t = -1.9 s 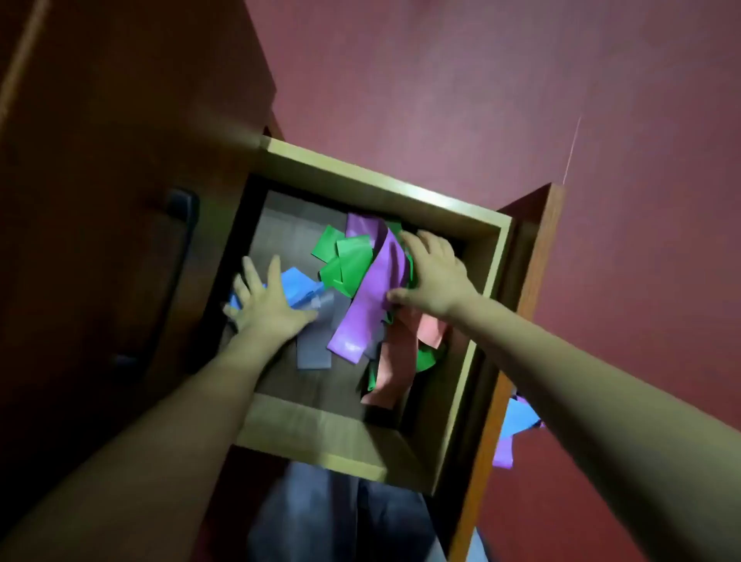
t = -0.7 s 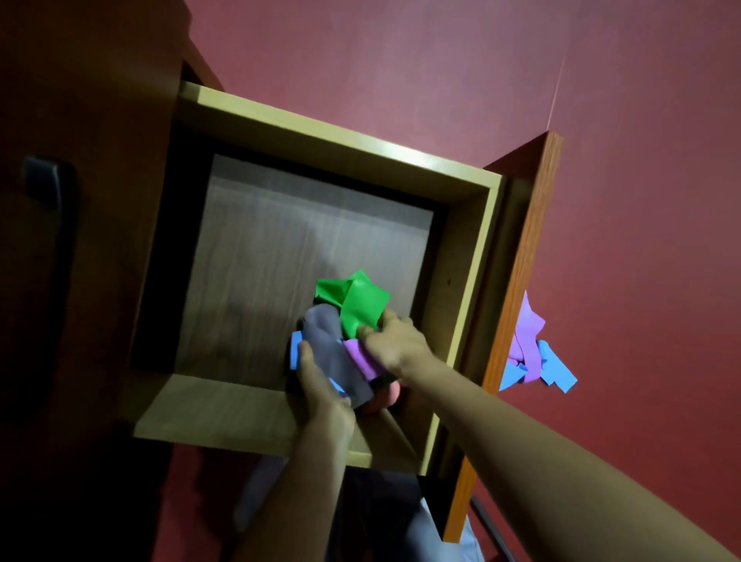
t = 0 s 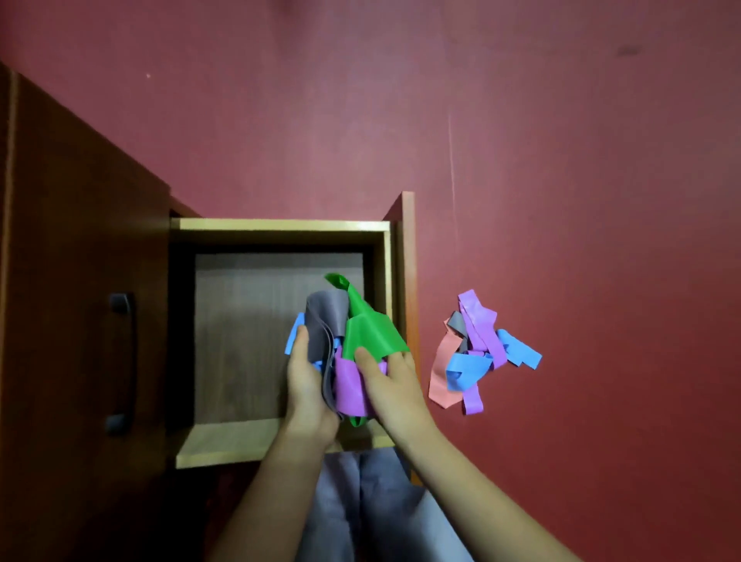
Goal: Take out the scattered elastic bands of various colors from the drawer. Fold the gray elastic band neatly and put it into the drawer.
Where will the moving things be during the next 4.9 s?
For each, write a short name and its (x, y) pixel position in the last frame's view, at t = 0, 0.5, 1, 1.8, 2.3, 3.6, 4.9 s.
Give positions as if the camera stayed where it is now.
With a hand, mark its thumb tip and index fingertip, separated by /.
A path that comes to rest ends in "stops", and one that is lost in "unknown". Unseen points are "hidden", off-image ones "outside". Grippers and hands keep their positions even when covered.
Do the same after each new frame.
bunch of colored elastic bands: (345, 351) (552, 389) (606, 385) (500, 359) stops
gray elastic band: hidden hidden hidden (501, 347) (501, 347) (484, 340) (469, 345)
blue elastic band: (295, 335) (488, 327) (537, 340) (433, 331) stops
left hand: (312, 324)/(364, 323) (552, 344)/(604, 370) (624, 364)/(583, 343) (493, 353)/(492, 349) (481, 348)/(492, 349) (486, 332)/(492, 341) (469, 338)/(478, 343)
right hand: (355, 352)/(358, 359) (593, 402)/(599, 419) (692, 405)/(672, 395) (541, 384)/(536, 380) (496, 382)/(496, 372) (472, 353)/(465, 351) (532, 343)/(524, 337)

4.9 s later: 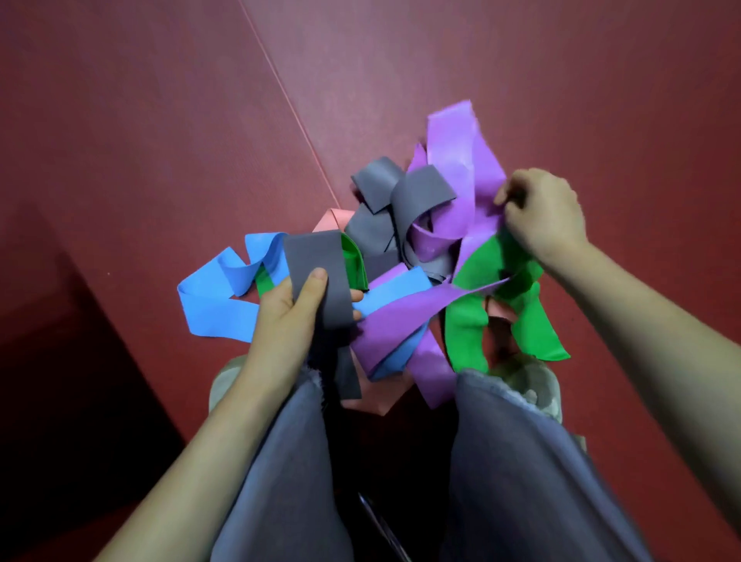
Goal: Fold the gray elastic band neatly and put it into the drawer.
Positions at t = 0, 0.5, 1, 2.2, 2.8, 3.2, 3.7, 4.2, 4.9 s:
gray elastic band: (324, 290) (345, 284) (322, 260) (304, 255) (283, 236) (292, 249) (323, 261) (321, 268) (331, 292)
gray elastic band: (417, 203) (407, 209) (392, 137) (304, 261) (295, 252) (301, 264) hidden hidden hidden
gray elastic band: (373, 220) (373, 220) (373, 220) (373, 220) (373, 220) (373, 220) (382, 207) (363, 201) (379, 220)
purple elastic band: (475, 185) (501, 178) stops
left hand: (323, 267)/(348, 273) (343, 265)/(367, 276) (314, 227)/(345, 233) (311, 217)/(329, 202) (240, 172)/(261, 160) (253, 189)/(271, 173) (317, 217)/(342, 212) (315, 224)/(333, 218) (342, 256)/(354, 253)
right hand: (522, 201)/(498, 196) (404, 190)/(433, 228) (401, 111)/(426, 136) (318, 238)/(316, 192) (351, 298)/(358, 304) (362, 330)/(340, 326) (392, 222)/(402, 226) (369, 203)/(387, 197) (382, 187)/(365, 188)

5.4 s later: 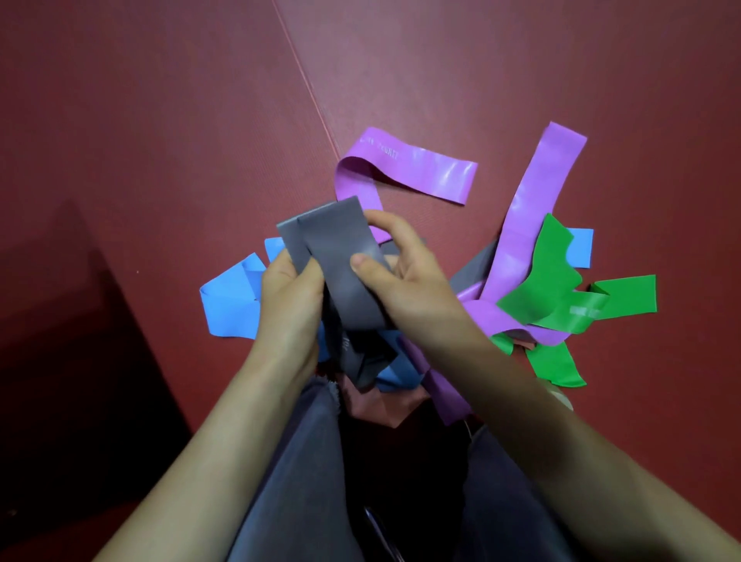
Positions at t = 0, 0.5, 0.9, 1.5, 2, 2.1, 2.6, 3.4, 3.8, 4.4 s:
gray elastic band: (318, 261) (341, 277) (315, 250) (312, 272) (358, 273) (359, 276) (360, 283) (369, 307) (352, 295) (340, 284)
gray elastic band: (347, 267) (352, 282) (328, 257) (323, 286) hidden hidden hidden hidden hidden hidden
gray elastic band: (475, 269) (475, 269) (475, 269) (475, 269) (460, 283) (458, 282) (453, 264) (433, 276) (415, 279) (374, 210)
left hand: (341, 244)/(350, 232) (342, 234)/(362, 224) (276, 194)/(303, 186) (264, 205)/(300, 193) (351, 236)/(382, 237) (352, 239)/(384, 239) (355, 246)/(385, 249) (378, 266)/(406, 256) (344, 258)/(381, 259) (333, 244)/(357, 233)
right hand: (346, 257)/(346, 224) (344, 260)/(346, 203) (357, 295)/(366, 293) (340, 332)/(358, 335) (460, 290)/(455, 274) (467, 309)/(463, 282) (453, 243)/(453, 239) (407, 235)/(392, 224) (415, 235)/(382, 235) (387, 221)/(390, 220)

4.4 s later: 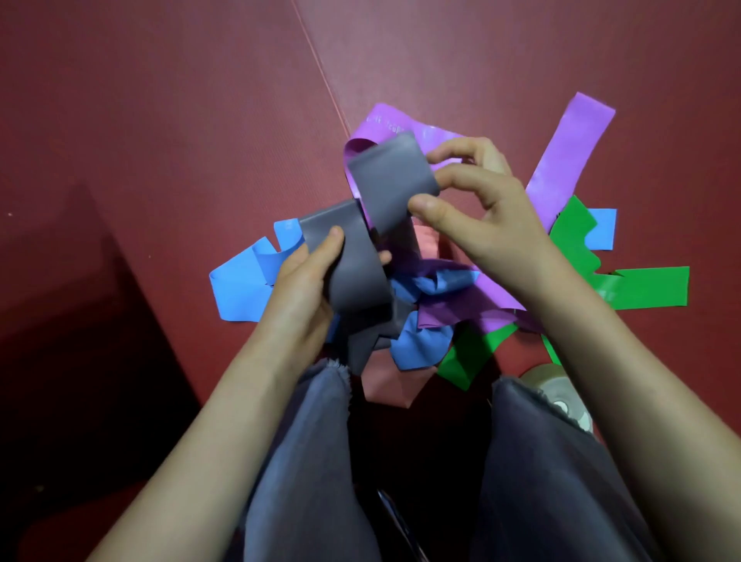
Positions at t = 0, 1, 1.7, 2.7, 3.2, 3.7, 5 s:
gray elastic band: (353, 267) (335, 269) (333, 223) (342, 235) (348, 238) (349, 263) hidden
gray elastic band: (391, 185) (343, 263) (345, 233) hidden hidden hidden hidden
left hand: (346, 225)/(370, 214) (291, 203)/(360, 208) (306, 167)/(349, 167) (326, 162)/(363, 166) (336, 174)/(371, 177) (338, 157)/(373, 171) unknown
right hand: (403, 199)/(405, 199) (343, 243)/(364, 228) (359, 265)/(373, 264) (364, 337)/(359, 319) (383, 288)/(388, 252) (345, 325)/(342, 293) unknown

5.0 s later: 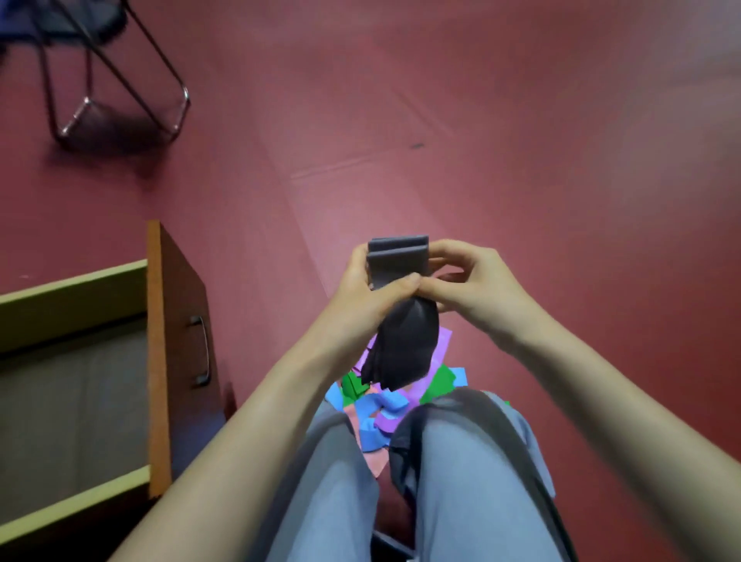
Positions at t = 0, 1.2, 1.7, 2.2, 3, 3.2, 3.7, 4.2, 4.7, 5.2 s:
left hand: (427, 281)/(410, 244) (444, 542)/(504, 541) (401, 560)/(433, 517) outside/(434, 489) outside/(450, 507) outside/(445, 529) outside/(440, 506) (409, 509)/(451, 532) (319, 494)/(437, 526) (414, 547)/(465, 533)
right hand: (405, 281)/(403, 258) (511, 469)/(466, 490) (466, 521)/(422, 501) (436, 552)/(408, 493) (463, 557)/(415, 519) outside/(406, 536) outside/(398, 523) (473, 519)/(487, 481) outside outside

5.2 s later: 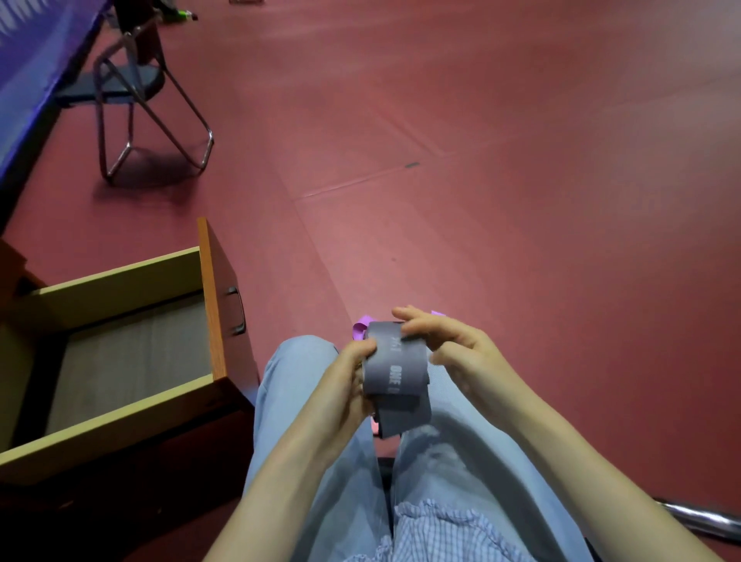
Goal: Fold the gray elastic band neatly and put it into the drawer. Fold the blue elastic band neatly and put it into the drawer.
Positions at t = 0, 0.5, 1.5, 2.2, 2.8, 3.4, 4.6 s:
gray elastic band: (396, 371) (366, 332) (21, 375) (21, 416) outside hidden hidden
blue elastic band: hidden hidden hidden hidden (304, 364) (304, 364) (335, 356)
left hand: (380, 344)/(411, 340) (351, 336)/(370, 309) (44, 388)/(30, 386) (39, 430)/(42, 437) (214, 315)/(227, 312) (343, 324)/(350, 321) (374, 346)/(374, 343)
right hand: (430, 360)/(397, 330) (369, 332)/(340, 332) (60, 372)/(66, 371) (51, 435)/(57, 422) (229, 306)/(202, 305) (408, 321)/(398, 314) (379, 373)/(370, 358)

